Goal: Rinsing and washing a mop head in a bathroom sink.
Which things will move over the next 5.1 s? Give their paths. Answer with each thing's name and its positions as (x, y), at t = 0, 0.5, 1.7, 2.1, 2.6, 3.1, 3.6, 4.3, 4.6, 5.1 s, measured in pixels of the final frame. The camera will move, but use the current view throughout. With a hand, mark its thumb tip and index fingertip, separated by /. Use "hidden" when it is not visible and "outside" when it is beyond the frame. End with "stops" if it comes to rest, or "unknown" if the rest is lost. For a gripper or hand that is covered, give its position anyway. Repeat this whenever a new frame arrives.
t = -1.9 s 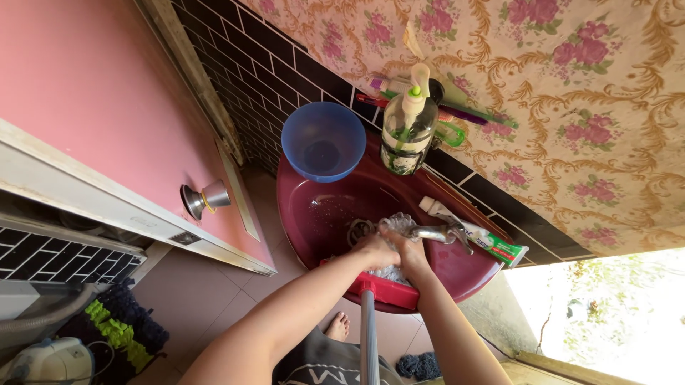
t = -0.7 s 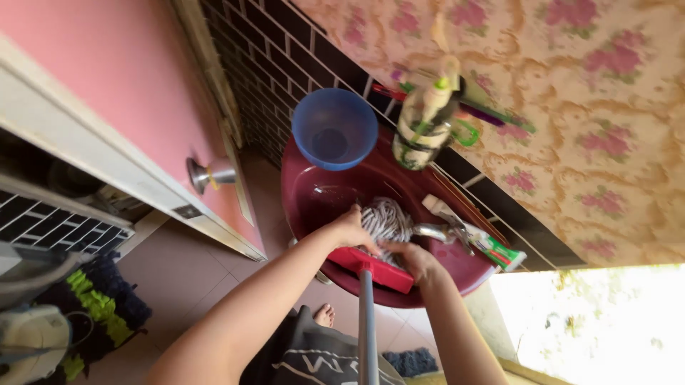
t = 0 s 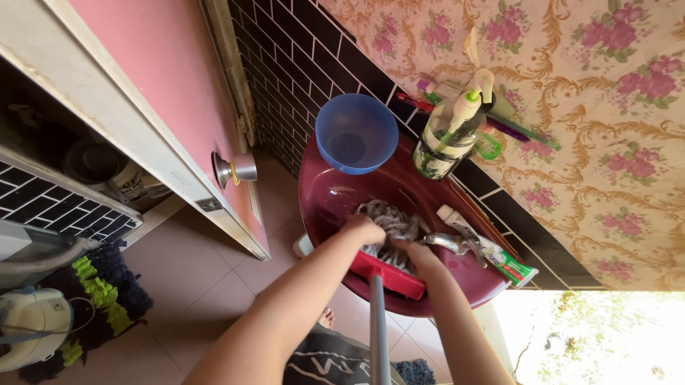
left hand: (383, 239)/(374, 214) (407, 222)/(359, 207) (394, 224)/(367, 209) (410, 257)/(406, 240) (415, 257)/(389, 227) (415, 259)/(393, 242) (380, 223)/(356, 198) (393, 193)/(379, 197) (400, 203)/(346, 207) (395, 232)/(390, 218)
right hand: (394, 240)/(393, 244) (398, 241)/(390, 244) (403, 231)/(393, 231) (410, 217)/(390, 219) (407, 219)/(400, 224) (407, 210)/(408, 228) (391, 234)/(405, 219) (389, 226)/(388, 222) (392, 230)/(400, 227) (398, 213)/(384, 219)

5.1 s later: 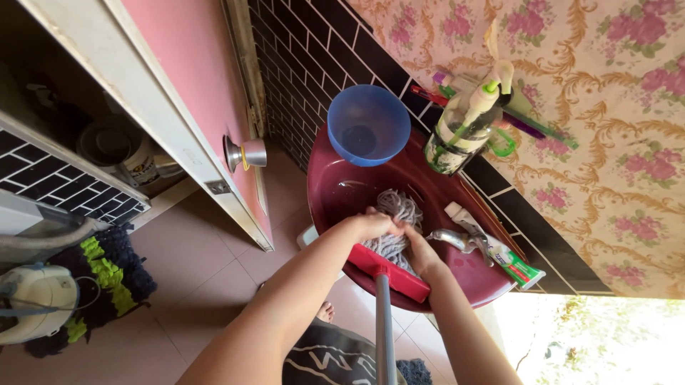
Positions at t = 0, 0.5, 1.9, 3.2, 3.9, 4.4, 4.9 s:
string mop with red clamp and grey handle: (385, 266) (380, 266) (391, 264) (386, 273) (386, 258) (382, 275) (381, 284)
left hand: (398, 240)/(393, 226) (402, 258)/(390, 245) (425, 236)/(415, 232) (409, 266)/(390, 244) (403, 239)/(391, 234) (400, 264)/(394, 261) (427, 277)/(396, 206)
right hand: (403, 222)/(387, 226) (432, 213)/(405, 216) (406, 235)/(393, 241) (401, 255)/(394, 231) (420, 237)/(383, 248) (408, 217)/(391, 216) (409, 234)/(401, 226)

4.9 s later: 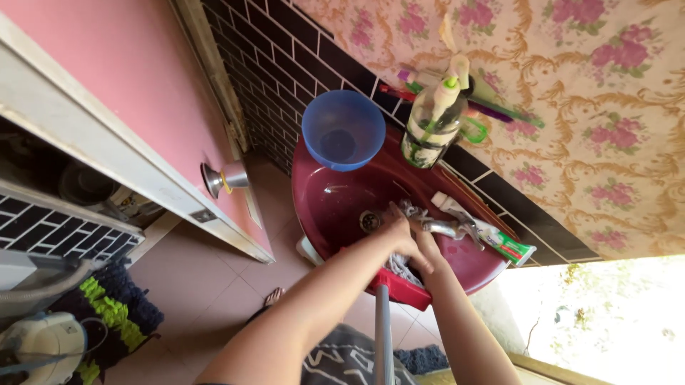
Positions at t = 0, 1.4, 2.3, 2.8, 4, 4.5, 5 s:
left hand: (430, 264)/(389, 200) (412, 256)/(391, 240) (405, 252)/(389, 237) (379, 204)/(378, 206) (383, 253)/(372, 230) (403, 228)/(385, 192) (412, 229)/(359, 220)
right hand: (408, 224)/(399, 218) (407, 214)/(403, 222) (415, 218)/(401, 220) (390, 234)/(389, 244) (419, 216)/(428, 209) (405, 252)/(424, 247) (422, 238)/(419, 234)

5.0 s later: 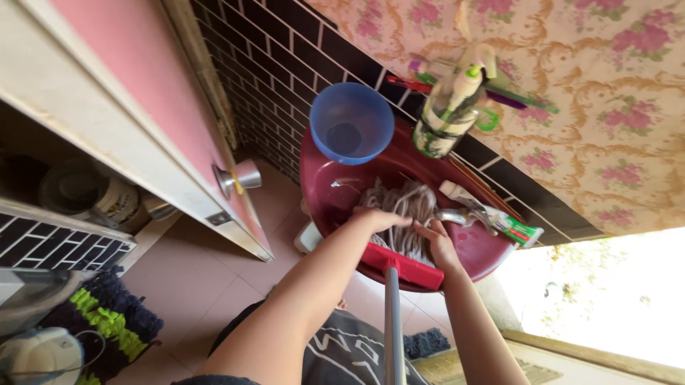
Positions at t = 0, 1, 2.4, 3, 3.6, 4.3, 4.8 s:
string mop with red clamp and grey handle: (394, 260) (384, 256) (392, 258) (392, 266) (390, 256) (387, 268) (385, 276)
left hand: (406, 216)/(353, 212) (397, 230)/(380, 215) (409, 240)/(395, 235) (401, 250)/(373, 213) (398, 219)/(393, 221) (414, 243)/(386, 219) (404, 246)/(389, 234)
right hand: (416, 225)/(413, 221) (391, 229)/(383, 233) (408, 219)/(395, 224) (396, 208)/(392, 209) (425, 188)/(393, 202) (415, 204)/(394, 206) (397, 210)/(392, 213)

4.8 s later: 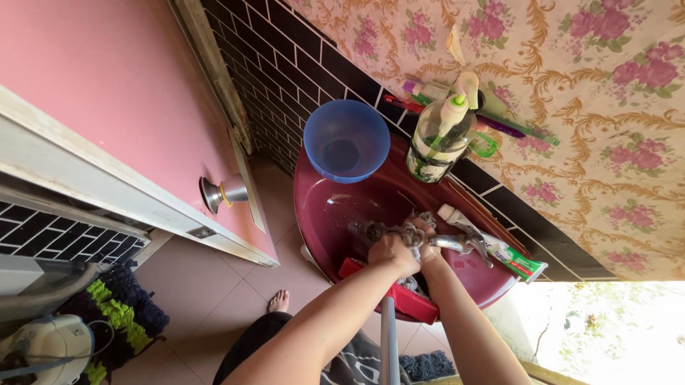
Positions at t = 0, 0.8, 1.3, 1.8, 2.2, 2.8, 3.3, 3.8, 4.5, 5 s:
string mop with red clamp and grey handle: (393, 291) (384, 278) (386, 279) (384, 282) (383, 278) (378, 289) (386, 282) (384, 293) (390, 286) (392, 279)
chrome faucet handle: (477, 245) (477, 245) (477, 245) (477, 245) (477, 245) (477, 245) (477, 245) (477, 245) (454, 251) (475, 273)
left hand: (414, 262)/(399, 248) (407, 258)/(401, 238) (416, 268)/(390, 226) (411, 257)/(390, 240) (403, 255)/(378, 228) (385, 273)/(349, 256) (384, 237)/(381, 247) (417, 240)/(397, 230) (402, 264)/(391, 259) (396, 270)/(393, 261)
right hand: (407, 222)/(402, 225) (424, 212)/(399, 208) (399, 224)/(389, 227) (395, 213)/(392, 223) (408, 210)/(392, 214) (396, 270)/(416, 271) (394, 237)/(379, 245) (386, 262)/(390, 250) (450, 245)/(447, 254) (426, 280)/(397, 253)

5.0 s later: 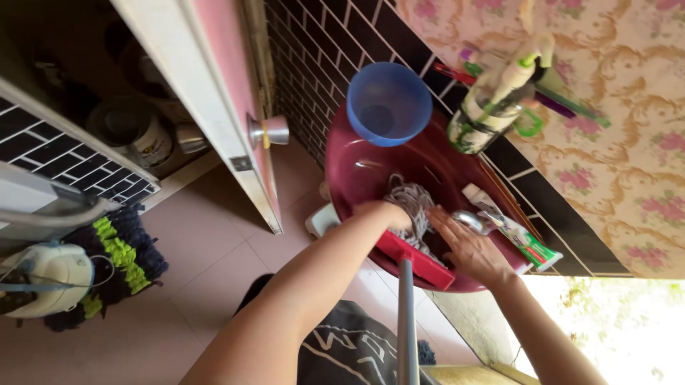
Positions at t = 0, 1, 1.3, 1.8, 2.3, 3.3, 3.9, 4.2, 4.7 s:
string mop with red clamp and grey handle: (407, 247) (443, 220) (434, 224) (433, 209) (423, 203) (432, 201) (434, 194) (436, 188) (431, 191)
left hand: (412, 238)/(409, 230) (445, 233)/(453, 177) (446, 246)/(461, 189) (444, 210)/(442, 199) (448, 218)/(459, 189) (454, 204)/(441, 199) (457, 196)/(456, 178) (456, 201)/(460, 161) (433, 231)/(457, 154)
right hand: (447, 247)/(425, 216) (435, 220)/(439, 204) (426, 228)/(436, 190) (412, 193)/(462, 186) (413, 186)/(413, 167) (410, 210)/(450, 195) (438, 165)/(432, 152) (433, 158)/(419, 148) (414, 199)/(411, 179)

